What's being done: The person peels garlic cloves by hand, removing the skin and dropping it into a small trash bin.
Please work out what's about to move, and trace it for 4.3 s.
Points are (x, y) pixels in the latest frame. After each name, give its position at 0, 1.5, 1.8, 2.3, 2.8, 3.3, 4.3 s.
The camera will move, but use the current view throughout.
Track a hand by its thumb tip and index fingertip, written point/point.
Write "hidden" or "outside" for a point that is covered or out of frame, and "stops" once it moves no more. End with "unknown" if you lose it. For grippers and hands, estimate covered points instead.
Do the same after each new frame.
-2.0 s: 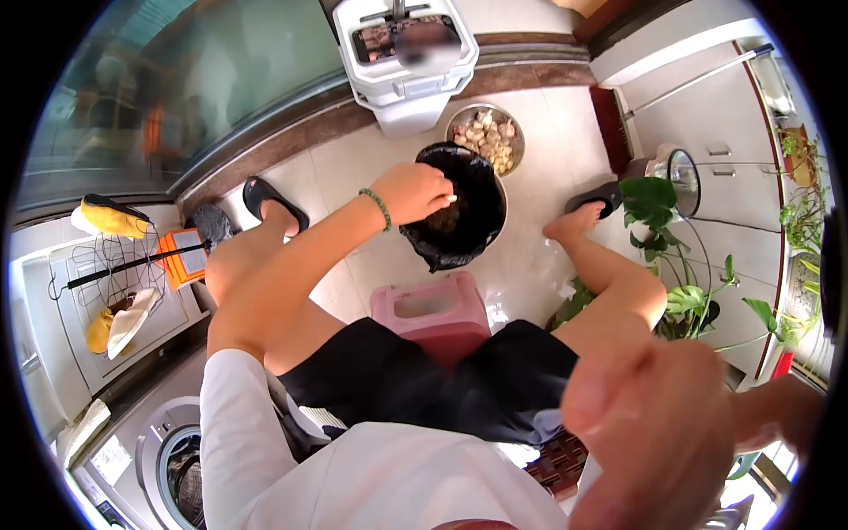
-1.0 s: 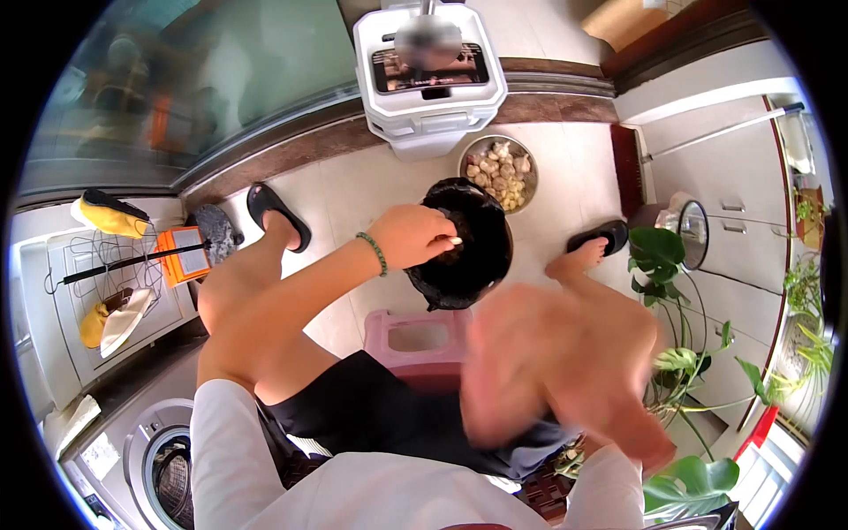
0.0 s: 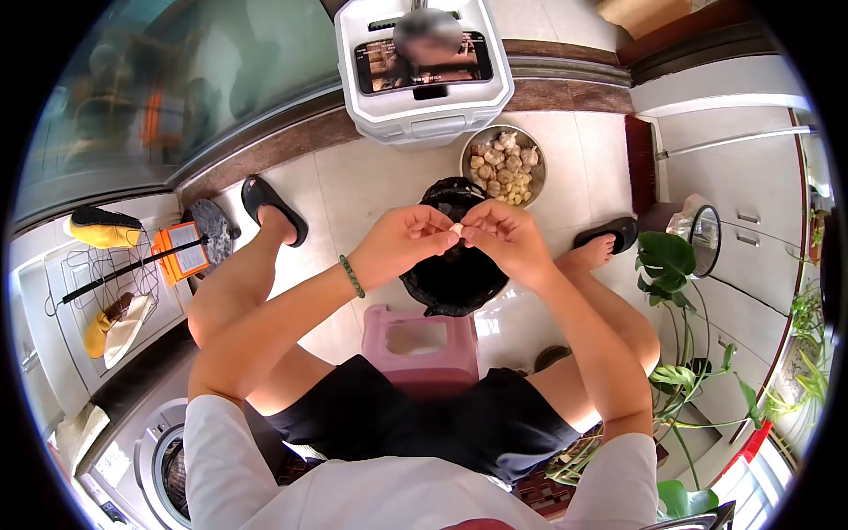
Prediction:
left hand: (452, 236)/(456, 235) (453, 242)/(461, 225) (454, 241)/(461, 221) (457, 240)/(462, 216) (459, 240)/(466, 216) (459, 241)/(469, 214) (452, 211)/(474, 206)
right hand: (465, 235)/(460, 225) (474, 229)/(469, 223) (467, 236)/(461, 226) (477, 234)/(472, 227) (479, 233)/(479, 235) (478, 228)/(474, 228) (497, 230)/(496, 232)

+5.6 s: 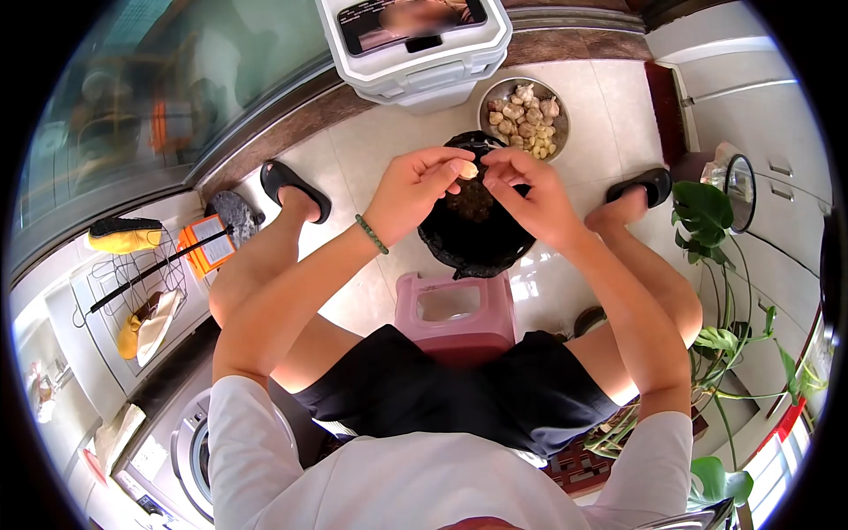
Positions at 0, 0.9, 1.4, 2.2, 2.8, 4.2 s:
garlic clove: (468, 170) (480, 169) (481, 172) (483, 188) (479, 181) (476, 178)
left hand: (459, 164)/(473, 157) (470, 181)/(484, 162) (472, 181)/(481, 169) (480, 201)/(479, 192) (475, 193)/(471, 179) (471, 185)/(471, 179)
right hand: (490, 187)/(487, 179) (490, 175)/(486, 178) (496, 178)/(505, 160) (493, 193)/(495, 182) (501, 189)/(513, 143) (499, 190)/(510, 138)

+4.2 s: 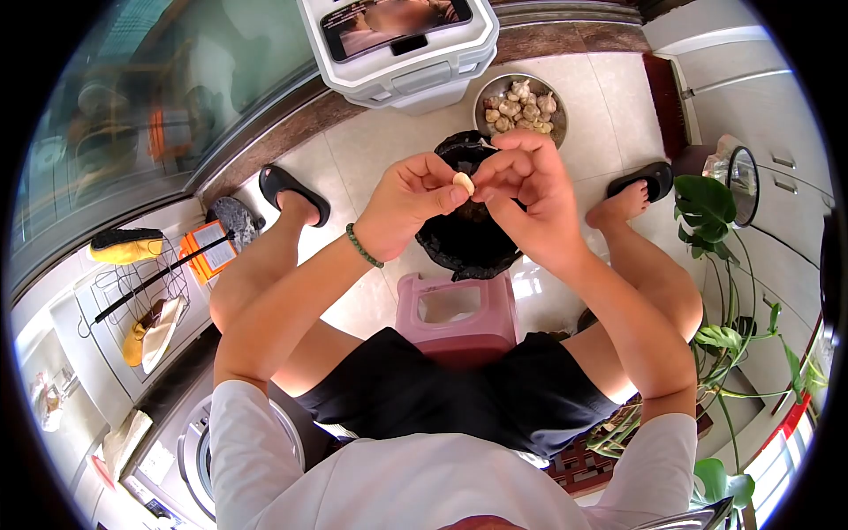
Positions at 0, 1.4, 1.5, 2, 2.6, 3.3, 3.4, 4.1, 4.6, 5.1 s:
left hand: (459, 191)/(460, 184) (459, 187)/(475, 181) (460, 189)/(474, 182) (464, 197)/(474, 189) (467, 193)/(479, 187) (469, 194)/(477, 186) (467, 195)/(477, 186) (465, 194)/(472, 187) stops
right hand: (487, 195)/(496, 141) (477, 200)/(485, 170) (477, 201)/(484, 171) (482, 203)/(484, 174) (486, 201)/(489, 183) (483, 196)/(489, 169) (482, 197)/(489, 168) (479, 196)/(477, 149) (476, 196)/(467, 145) (476, 190)/(474, 141)

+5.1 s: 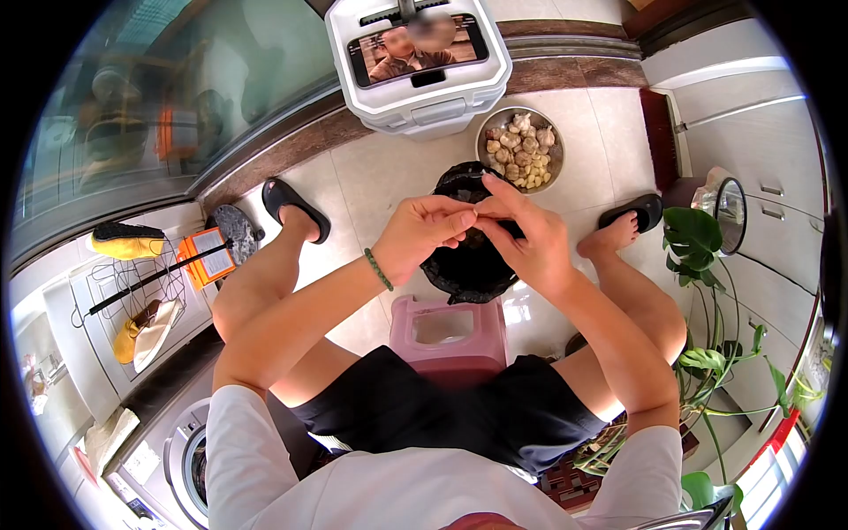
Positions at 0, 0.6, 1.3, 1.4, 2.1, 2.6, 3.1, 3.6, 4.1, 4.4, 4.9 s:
right hand: (483, 220)/(486, 177) (483, 217)/(483, 180) (481, 224)/(478, 175) (482, 224)/(478, 176) (484, 223)/(478, 180) (483, 225)/(474, 183) (482, 216)/(478, 173) (484, 216)/(482, 184) (486, 217)/(494, 185) (481, 221)/(485, 194) (482, 228)/(481, 190)

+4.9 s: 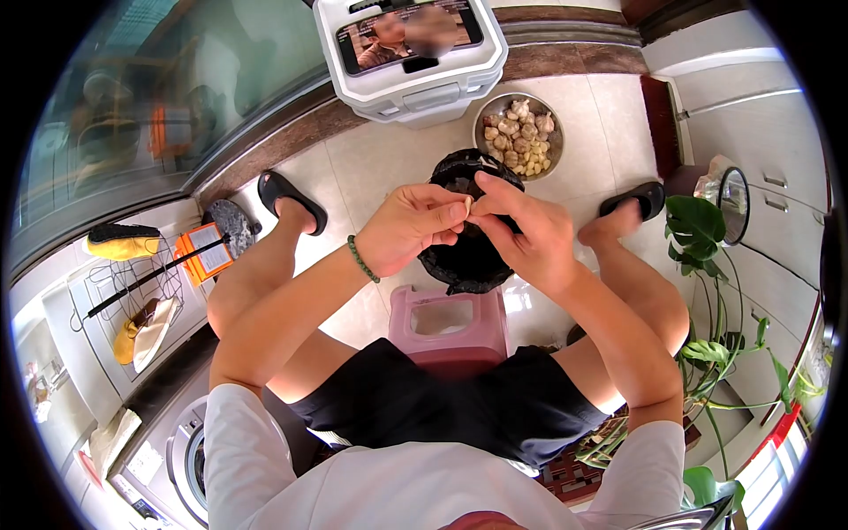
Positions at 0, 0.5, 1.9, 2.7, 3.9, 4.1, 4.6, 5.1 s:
left hand: (454, 206)/(466, 204) (454, 199)/(473, 201) (461, 198)/(479, 204) (460, 198)/(477, 189) (461, 220)/(469, 187) (460, 223)/(466, 187) (464, 224)/(478, 197) (447, 481)/(469, 480)
right hand: (478, 217)/(476, 177) (479, 210)/(481, 178) (481, 214)/(492, 170) (495, 199)/(493, 181) (491, 213)/(481, 199) (487, 214)/(478, 201) (480, 224)/(472, 219) (481, 234)/(472, 235)

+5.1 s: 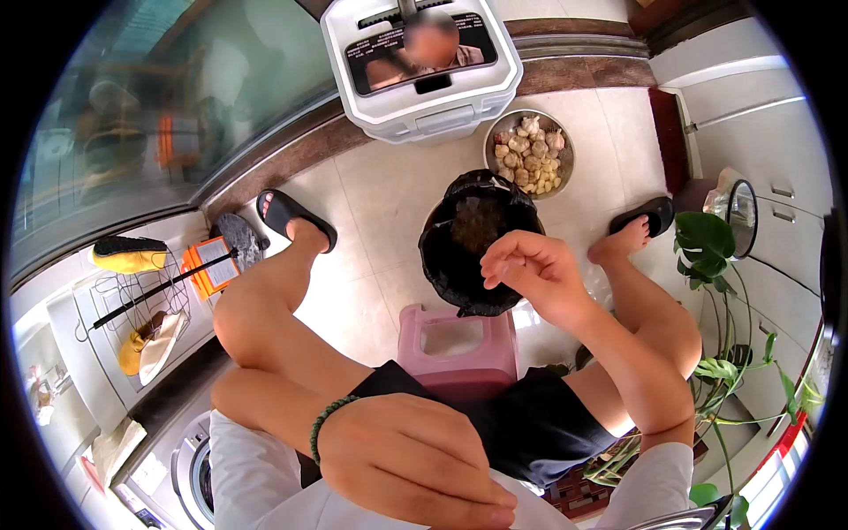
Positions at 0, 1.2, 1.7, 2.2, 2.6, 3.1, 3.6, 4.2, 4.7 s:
garlic clove: hidden hidden hidden hidden hidden hidden (461, 217) (460, 203) (459, 193)
left hand: (463, 518)/(485, 517) (469, 500)/(474, 507) (462, 498)/(475, 500) (460, 505)/(487, 496) (478, 498)/(488, 489) (472, 369)/(504, 346) (459, 231)/(468, 195) unknown
right hand: (496, 265)/(487, 266) (485, 270)/(477, 268) (484, 271)/(477, 268) (484, 272)/(477, 268) (482, 272)/(476, 268) (490, 265)/(482, 262) (501, 235)/(494, 236) (518, 199)/(510, 198) (526, 185)/(517, 184)

